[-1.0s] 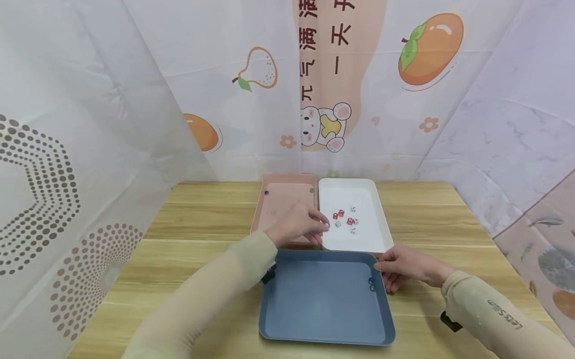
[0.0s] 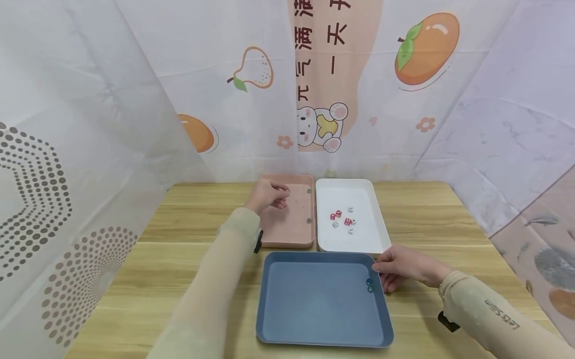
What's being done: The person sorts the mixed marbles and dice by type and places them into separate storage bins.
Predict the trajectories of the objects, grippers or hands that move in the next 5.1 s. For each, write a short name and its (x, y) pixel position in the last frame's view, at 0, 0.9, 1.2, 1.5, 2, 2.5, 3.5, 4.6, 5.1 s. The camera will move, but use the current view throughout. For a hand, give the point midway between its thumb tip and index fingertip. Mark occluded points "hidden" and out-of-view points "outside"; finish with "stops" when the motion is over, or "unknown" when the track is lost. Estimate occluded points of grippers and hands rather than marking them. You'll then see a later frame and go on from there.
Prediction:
glass marble: (287, 192) hidden hidden hidden (267, 186) stops
green glass marble: (368, 281) (368, 281) (368, 281) (368, 281) (368, 281) (368, 281) (369, 283) (346, 251) (309, 204)
left hand: (287, 192) (284, 206) (281, 209) (282, 198) (318, 223) (356, 271) (369, 290) (346, 255) (307, 207)

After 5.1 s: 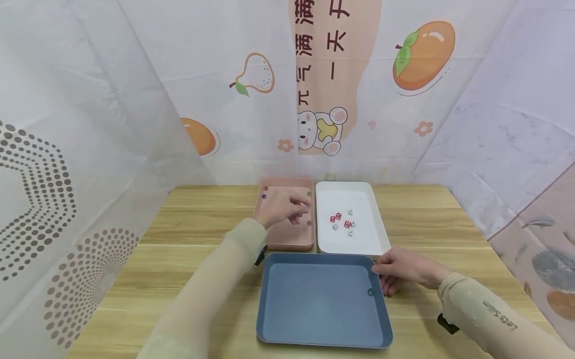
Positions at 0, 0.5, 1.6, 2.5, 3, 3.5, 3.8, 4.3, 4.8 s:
green glass marble: (309, 206) (292, 196) hidden (287, 187) stops
left hand: (307, 210) (291, 199) (283, 209) (314, 228) (351, 282) (361, 295) (367, 300) (372, 302) (370, 295)

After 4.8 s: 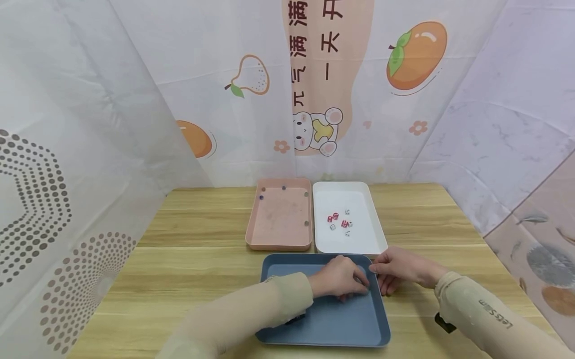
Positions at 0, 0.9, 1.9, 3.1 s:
green glass marble: (367, 288) (316, 222) (283, 192) hidden
left hand: (367, 294) (316, 226) (282, 194) (280, 207)

